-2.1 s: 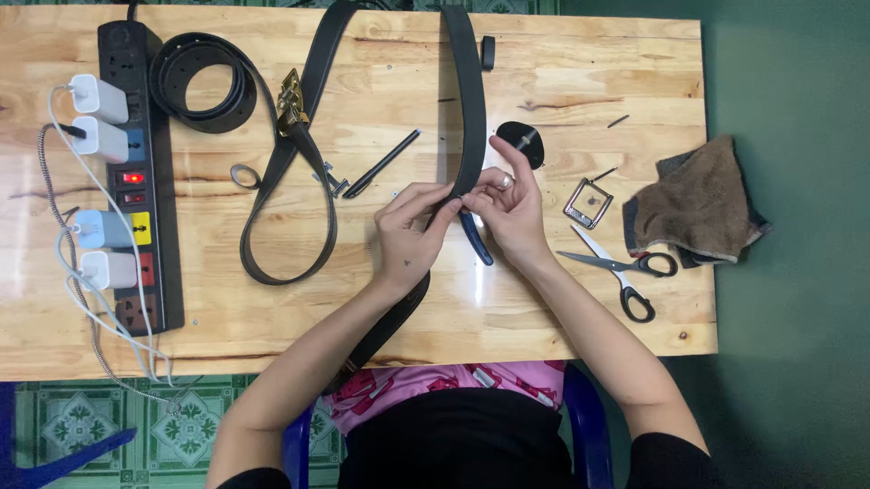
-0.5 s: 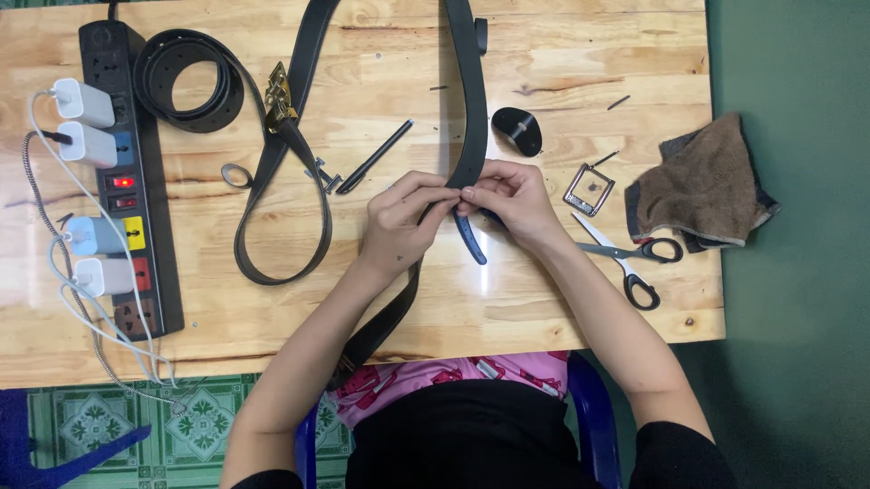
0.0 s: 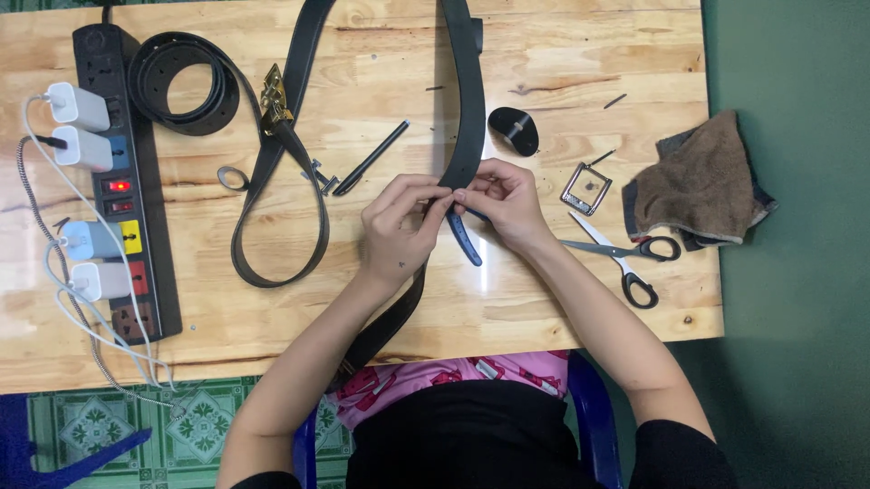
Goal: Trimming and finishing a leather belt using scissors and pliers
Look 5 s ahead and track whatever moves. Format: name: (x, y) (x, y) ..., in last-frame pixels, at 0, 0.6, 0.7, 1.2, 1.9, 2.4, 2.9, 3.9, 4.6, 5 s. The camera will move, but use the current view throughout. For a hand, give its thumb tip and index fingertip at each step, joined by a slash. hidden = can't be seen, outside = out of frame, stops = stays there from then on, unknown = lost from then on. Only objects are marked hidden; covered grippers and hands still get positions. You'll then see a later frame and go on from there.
left hand: (448, 191)/(448, 190) (446, 195)/(441, 187) (449, 198)/(441, 186) (446, 194)/(441, 173) (447, 198)/(441, 172) (449, 196)/(444, 173) (449, 197)/(446, 170) (443, 195)/(447, 178) (435, 191)/(430, 172) (450, 207)/(453, 187)
right hand: (456, 197)/(458, 175) (450, 206)/(456, 186) (452, 201)/(460, 180) (452, 201)/(460, 173) (450, 194)/(444, 187) (451, 191)/(445, 192) (450, 192)/(452, 188) (452, 188)/(479, 186) (447, 195)/(452, 180) (452, 194)/(456, 179)

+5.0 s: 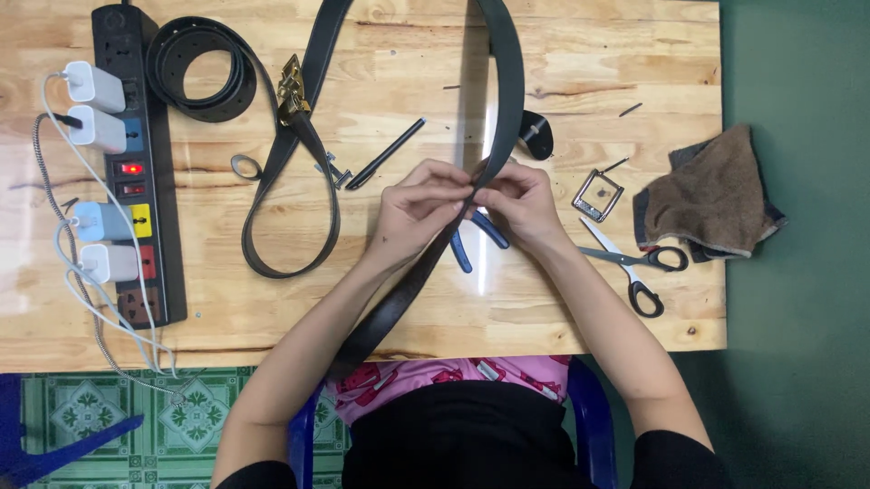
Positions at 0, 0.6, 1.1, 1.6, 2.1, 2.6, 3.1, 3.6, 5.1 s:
black leather belt strap with printed underside: (476, 187) (469, 190) (474, 195) (479, 198) (467, 194) (443, 183) (434, 186) (441, 187) (443, 184)
black-handled scissors: (627, 262) (627, 262) (627, 262) (627, 262) (627, 262) (627, 262) (624, 271) (553, 219) (481, 213)
left hand: (468, 207)/(473, 187) (467, 196)/(454, 163) (477, 212)/(466, 182) (477, 215)/(474, 199) (463, 202)/(452, 162) (438, 182)/(440, 149) (429, 179)/(434, 152) (452, 198)/(453, 173) (431, 168)/(431, 156)
right hand: (467, 194)/(473, 180) (478, 199)/(469, 169) (477, 205)/(477, 178) (473, 208)/(479, 191) (478, 191)/(488, 174) (511, 210)/(529, 208) (623, 282)/(628, 279) (553, 220)/(575, 195) (502, 206)/(490, 213)

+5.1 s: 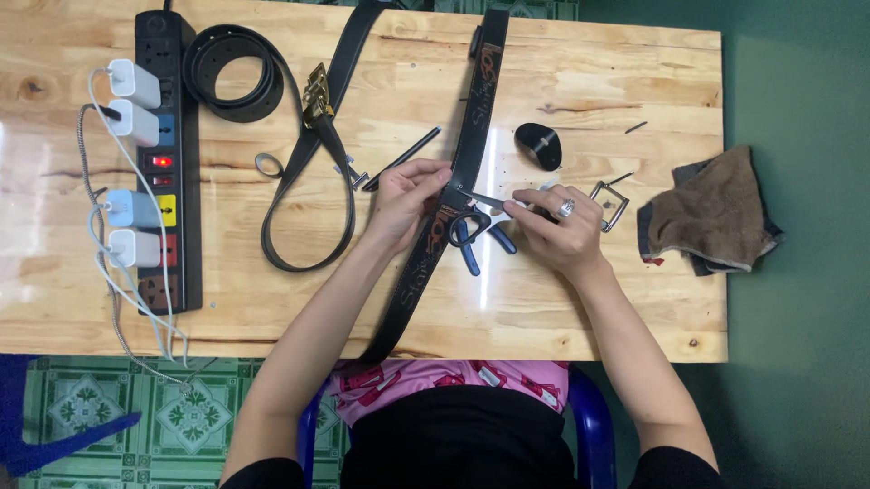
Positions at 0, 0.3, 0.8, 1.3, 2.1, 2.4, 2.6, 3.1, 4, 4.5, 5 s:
black leather belt strap with printed underside: (459, 186) (460, 186) (458, 182) (459, 179) (454, 176) (458, 173) (469, 181) (469, 213) (510, 131) (522, 141) (541, 152)
black-handled scissors: (498, 212) (496, 211) (494, 213) (501, 209) (530, 193) (525, 196) (537, 195) (568, 191) (580, 181) (572, 177) (572, 183)
left hand: (449, 170)/(449, 160) (448, 173)/(449, 165) (444, 174)/(446, 162) (456, 200)/(449, 155) (450, 190)/(441, 144) (451, 183)/(451, 143) (458, 185)/(457, 137) (459, 246)/(481, 193) (513, 151)/(513, 86) (533, 186)/(520, 104) (561, 199)/(543, 111)
right hand: (518, 205)/(506, 211) (517, 205)/(506, 210) (514, 203)/(502, 209) (518, 200)/(505, 200) (547, 185)/(536, 187) (534, 192)/(526, 192) (535, 193)/(534, 192) (555, 190)/(558, 191) (566, 186)/(570, 184) (561, 182)/(564, 180) (558, 185)/(562, 182)

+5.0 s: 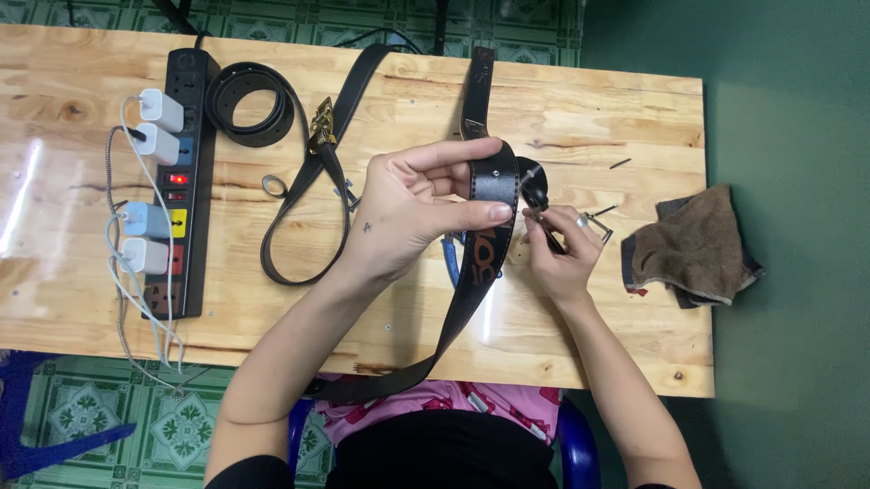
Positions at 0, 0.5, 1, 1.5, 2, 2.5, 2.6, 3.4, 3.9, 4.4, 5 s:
black leather belt strap with printed underside: (493, 181) (474, 186) (397, 206) (410, 223) (411, 221) (376, 236) (373, 230) (416, 241) (452, 250) (443, 238) (469, 268)
black-handled scissors: (538, 212) (537, 211) (553, 193) (601, 175) (587, 185) (594, 191) stops
small black belt keeper loop: (466, 84) (466, 84) (466, 84) (466, 84) (466, 84) (468, 86) (477, 104) stops
glossy black oval object: (531, 178) (531, 178) (531, 178) (531, 178) (531, 178) (531, 178) (531, 178) (531, 178) (530, 180) (537, 184) (548, 191)
left hand: (510, 223)/(497, 146) (482, 180)/(481, 154) (411, 214)/(400, 201) (417, 219)/(419, 217) (412, 226)/(423, 211) (378, 248)/(382, 214) (375, 249)/(378, 209) (407, 251)/(421, 225) (448, 247)/(471, 225) (432, 245)/(453, 216) (437, 286)/(460, 266)
right hand: (530, 214)/(533, 211) (533, 212)/(536, 205) (557, 197)/(561, 181) (610, 189)/(612, 195) (593, 207)/(591, 200) (492, 245)/(490, 244) (471, 258)/(470, 259) (533, 207)/(532, 203) (516, 223)/(503, 202) (506, 220)/(493, 193) (497, 231)/(484, 225)

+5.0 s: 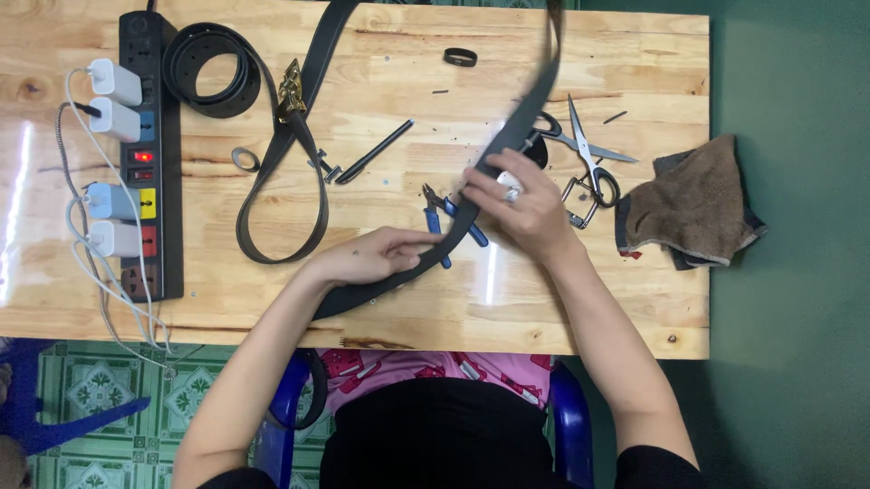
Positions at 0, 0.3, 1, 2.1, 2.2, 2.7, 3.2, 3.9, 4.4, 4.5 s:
black leather belt strap with printed underside: (451, 238) (429, 219) (433, 202) (415, 205) stops
black-handled scissors: (583, 149) (583, 149) (572, 145) (603, 179) (570, 187) (475, 207) (456, 210) stops
glossy black oval object: (534, 151) (542, 162) stops
left hand: (421, 257)/(445, 235) (385, 250)/(401, 222) (434, 223)/(438, 184) (426, 220)/(428, 191) (424, 221)/(426, 192) stops
right hand: (476, 197)/(463, 192) (469, 195)/(457, 191) (584, 154)/(573, 141) (620, 205)/(618, 199) (571, 206)/(567, 209) (495, 205)/(499, 208) (467, 195)/(478, 210) (473, 201)/(478, 209) stops

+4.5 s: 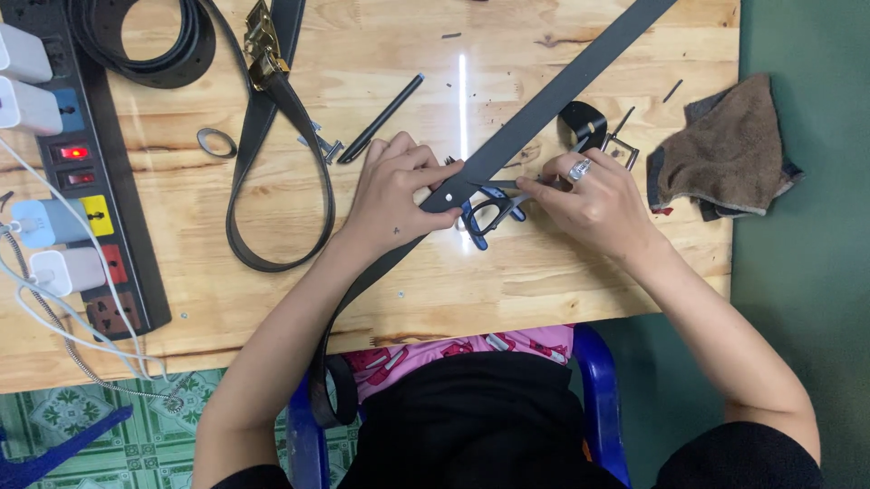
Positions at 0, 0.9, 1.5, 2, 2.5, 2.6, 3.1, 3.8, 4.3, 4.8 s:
black leather belt strap with printed underside: (457, 190) (455, 193) (451, 197) (448, 206) (436, 222) stops
black-handled scissors: (518, 193) (517, 194) (512, 195) (479, 180) (482, 156) (481, 161) (488, 201) (473, 172) (486, 189) (482, 177)
left hand: (459, 211)/(464, 165) (458, 212)/(465, 164) (457, 210)/(462, 166) (457, 226)/(442, 184) (363, 160)/(373, 107) (364, 159)/(376, 113) (361, 145)/(379, 109) (357, 138)/(375, 110) (351, 126)/(368, 106) (353, 127)/(372, 107)
right hand: (530, 178)/(532, 189) (530, 179)/(532, 191) (529, 186)/(527, 194) (517, 196)/(516, 196) (498, 169)/(510, 192) (494, 172)/(504, 197) (484, 207)/(502, 215) (491, 170)/(508, 184) (494, 190)/(488, 206) (485, 181)/(492, 188)

